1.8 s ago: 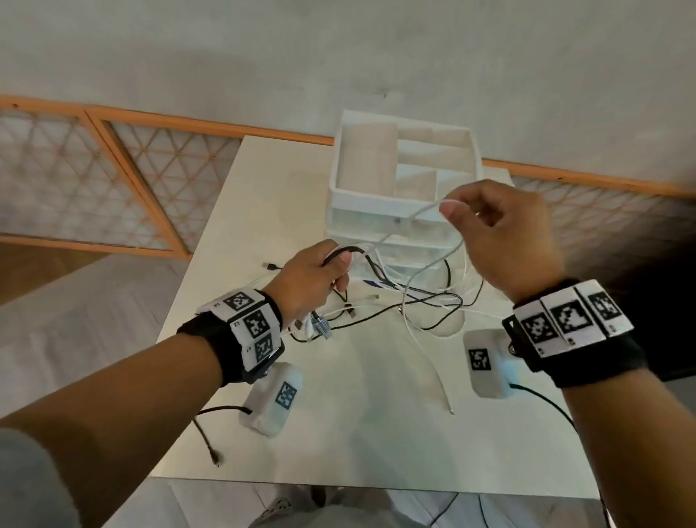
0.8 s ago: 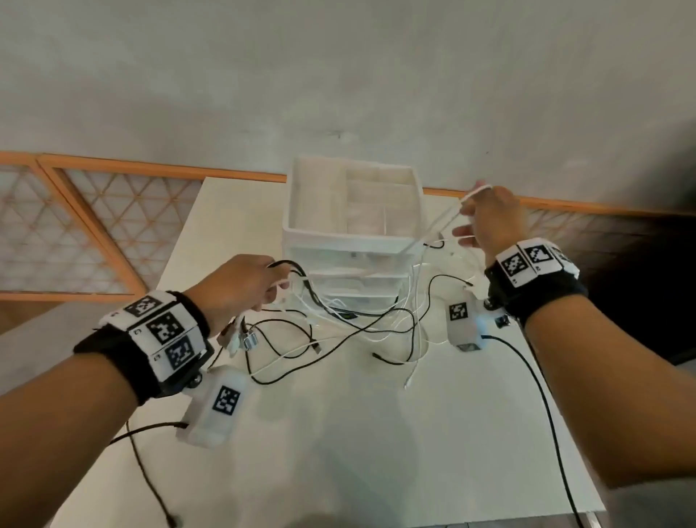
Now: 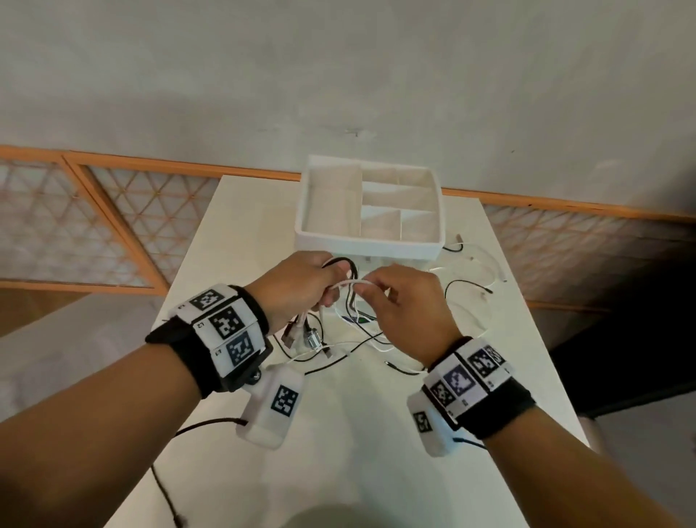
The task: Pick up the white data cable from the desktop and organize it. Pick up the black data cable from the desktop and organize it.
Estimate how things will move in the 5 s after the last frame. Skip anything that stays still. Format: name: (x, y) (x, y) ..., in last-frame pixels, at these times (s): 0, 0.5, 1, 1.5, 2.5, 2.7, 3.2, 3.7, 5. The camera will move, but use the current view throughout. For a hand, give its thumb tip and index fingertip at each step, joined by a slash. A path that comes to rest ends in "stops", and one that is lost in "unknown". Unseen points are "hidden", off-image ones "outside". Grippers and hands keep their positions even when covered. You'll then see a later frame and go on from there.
bundle of black and white cables: (348, 294) (342, 298) (353, 320) (316, 345) (317, 369) (319, 351) (329, 321) (348, 322) (333, 298)
black data cable: (163, 492) (163, 492) (163, 492) (163, 456) (162, 417) (219, 387) (292, 369) hidden (346, 267)
left hand: (347, 264)/(345, 282) (357, 292)/(351, 315) (285, 328)/(271, 351) (308, 355)/(322, 339) (200, 445)/(202, 434) (259, 378)/(244, 398) (321, 342)/(325, 341) (368, 262)/(368, 294) (308, 249)/(315, 271)
right hand: (357, 285)/(360, 291) (349, 319)/(344, 267) (430, 324)/(428, 299) (323, 352)/(328, 366) (315, 374)/(324, 389) (331, 355)/(327, 370) (333, 330)/(325, 334) (331, 324)/(318, 330) (409, 210)/(382, 249)

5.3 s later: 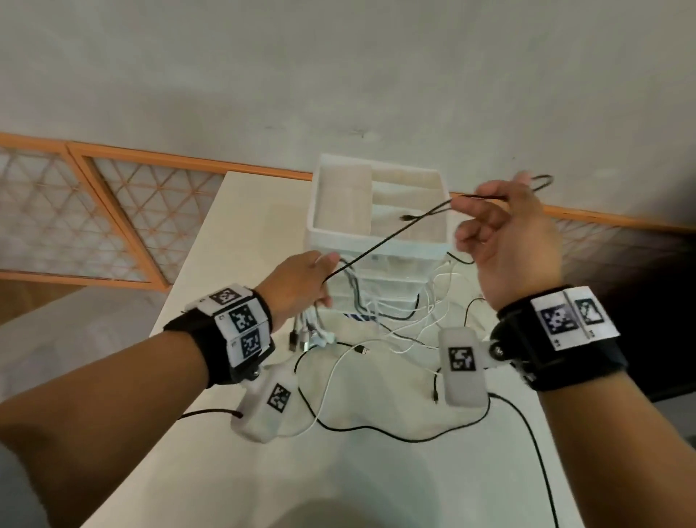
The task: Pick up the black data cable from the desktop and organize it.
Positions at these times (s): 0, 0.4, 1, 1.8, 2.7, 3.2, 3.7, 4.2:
bundle of black and white cables: (357, 299) (351, 300) (356, 301) (381, 309) (388, 328) (348, 338) (336, 333) (315, 307)
black data cable: (397, 232) (384, 235) (386, 258) hidden hidden hidden hidden hidden
black data cable: (375, 429) (375, 429) (375, 429) (375, 429) (375, 429) (375, 429) (344, 395) (279, 349)
left hand: (336, 251)/(330, 278) (324, 264)/(311, 285) (337, 275)/(330, 299) (372, 280)/(363, 316) (356, 350)/(337, 367) (283, 345)/(289, 364) (284, 333)/(270, 349) (311, 306)/(304, 328)
right hand: (506, 185)/(482, 193) (425, 258)/(441, 249) (434, 234)/(439, 254) (382, 334)/(390, 276) (407, 314)/(403, 306) (361, 386)/(377, 354) (358, 400)/(348, 397) (316, 332)/(309, 338)

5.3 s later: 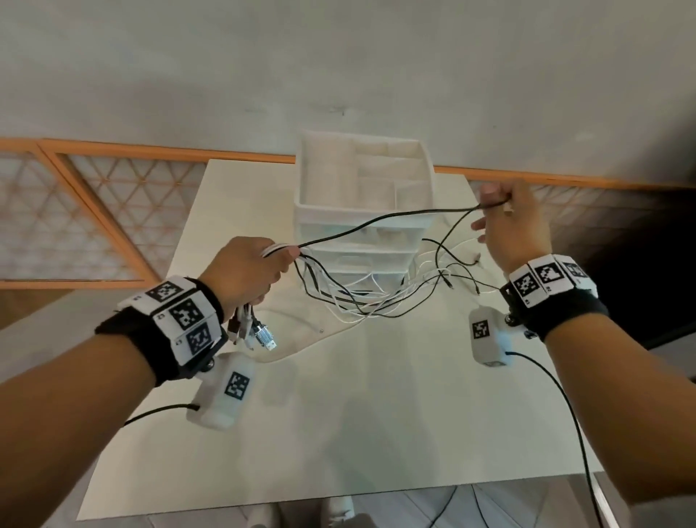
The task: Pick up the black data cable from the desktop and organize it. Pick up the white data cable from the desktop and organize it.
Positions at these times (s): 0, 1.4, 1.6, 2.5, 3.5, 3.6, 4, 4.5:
bundle of black and white cables: (343, 296) (352, 300) (346, 291) (322, 301) (343, 300) (342, 301) (356, 262) (347, 286)
black data cable: (386, 217) (396, 243) hidden hidden hidden hidden hidden hidden
white data cable: (310, 344) (310, 344) (310, 344) (366, 330) (388, 217) (384, 225) (447, 310) (453, 198)
left hand: (297, 246)/(283, 269) (307, 257)/(300, 278) (320, 251)/(310, 270) (274, 300)/(256, 314) (310, 282)/(307, 300) (310, 273)/(304, 298) (326, 223)/(306, 246) (295, 235)/(279, 259)
right hand: (486, 185)/(486, 194) (469, 260)/(515, 199) (408, 301)/(425, 241) (289, 380)/(288, 361) (453, 227)/(447, 226) (439, 249)/(432, 251) (463, 258)/(476, 281) (458, 186)/(480, 171)

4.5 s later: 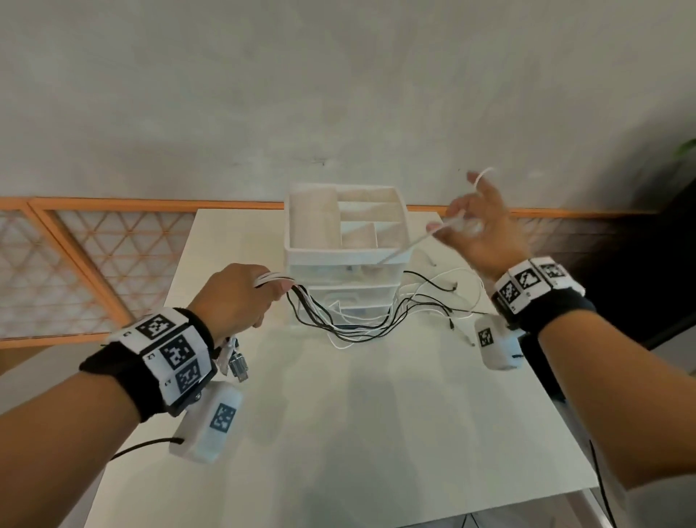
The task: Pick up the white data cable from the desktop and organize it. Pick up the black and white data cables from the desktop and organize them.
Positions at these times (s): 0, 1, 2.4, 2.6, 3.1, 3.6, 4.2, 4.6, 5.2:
bundle of black and white cables: (337, 321) (335, 322) (322, 305) (328, 281) (334, 267) (326, 256) (321, 292) (312, 292) (312, 292)
left hand: (287, 277)/(273, 300) (316, 284)/(295, 311) (310, 276)/(293, 317) (316, 258)/(305, 297) (297, 255)/(297, 275) (293, 227)/(285, 243) (297, 232)/(295, 254) (268, 217)/(284, 224) (311, 234)/(304, 270)
right hand: (428, 226)/(446, 213) (388, 317)/(397, 297) (318, 326)/(325, 302) (330, 283)/(339, 275) (362, 277)/(382, 278) (383, 278)/(368, 287) (450, 261)/(435, 262) (390, 363)/(400, 320) (315, 279)/(325, 267)

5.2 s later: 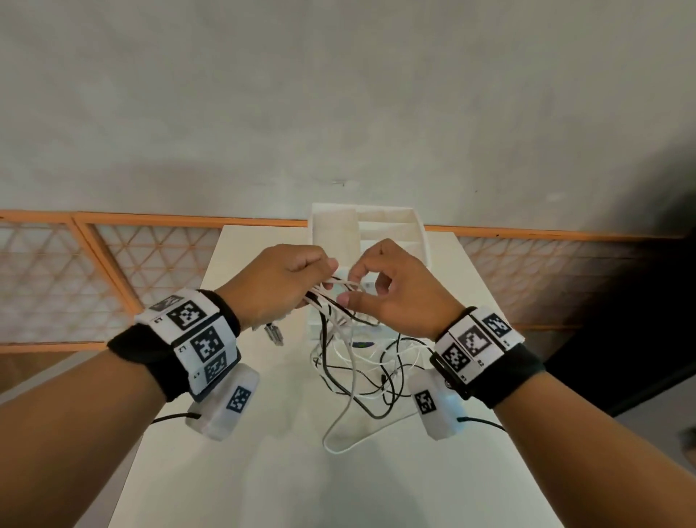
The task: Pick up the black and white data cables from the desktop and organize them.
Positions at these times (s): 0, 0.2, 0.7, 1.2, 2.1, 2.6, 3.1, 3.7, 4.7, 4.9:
bundle of black and white cables: (335, 307) (331, 306) (335, 293) (343, 261) (351, 266) (340, 277) (355, 271) (346, 279) (344, 261) (345, 269)
left hand: (336, 253)/(329, 286) (326, 255)/(317, 286) (336, 253)/(332, 264) (319, 226)/(319, 242) (339, 221)/(329, 233) (332, 234)/(325, 247) (319, 213)/(313, 230) (323, 217)/(319, 230) (335, 219)/(328, 251) (297, 241)/(296, 263)
right hand: (338, 294)/(348, 284) (338, 290)/(340, 268) (324, 300)/(337, 266) (364, 275)/(361, 261) (353, 300)/(362, 262) (336, 296)/(349, 296) (437, 325)/(423, 329) (369, 300)/(369, 270) (334, 276)/(333, 264) (394, 275)/(391, 284)

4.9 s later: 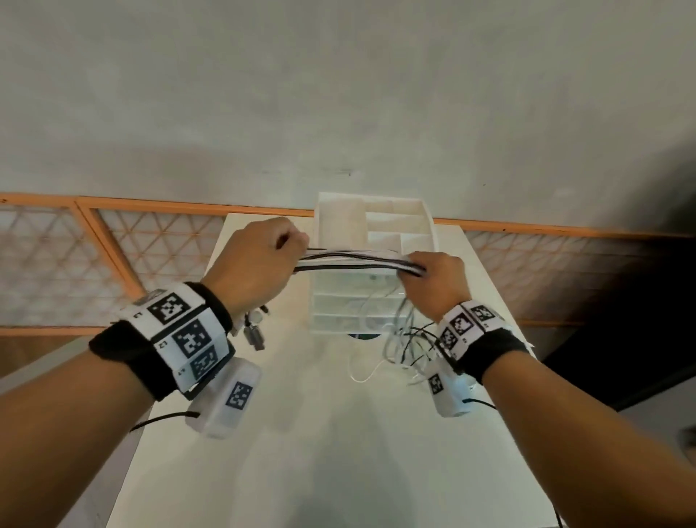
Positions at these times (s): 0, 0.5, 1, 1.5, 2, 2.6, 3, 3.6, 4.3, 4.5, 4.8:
bundle of black and white cables: (353, 260) (363, 260) (370, 263) (372, 261) (376, 262) (376, 247) (368, 263) (381, 269) (396, 234) (400, 246) (400, 254)
left hand: (306, 230)/(304, 252) (316, 258)/(333, 316) (366, 237)/(354, 268) (374, 235)/(349, 261) (366, 213)/(343, 240) (342, 208)/(337, 241) (306, 196)/(303, 218) (303, 252)/(288, 276) (357, 191)/(348, 214) (331, 227)/(326, 248) (323, 249)/(310, 271)
right hand: (402, 267)/(399, 277) (411, 238)/(404, 239) (375, 271)/(382, 259) (373, 269)/(377, 262) (392, 308)/(418, 329) (396, 277)/(393, 293) (429, 317)/(443, 328) (478, 255)/(481, 266) (453, 306)/(447, 316) (485, 240)/(465, 237) (504, 187)/(477, 199)

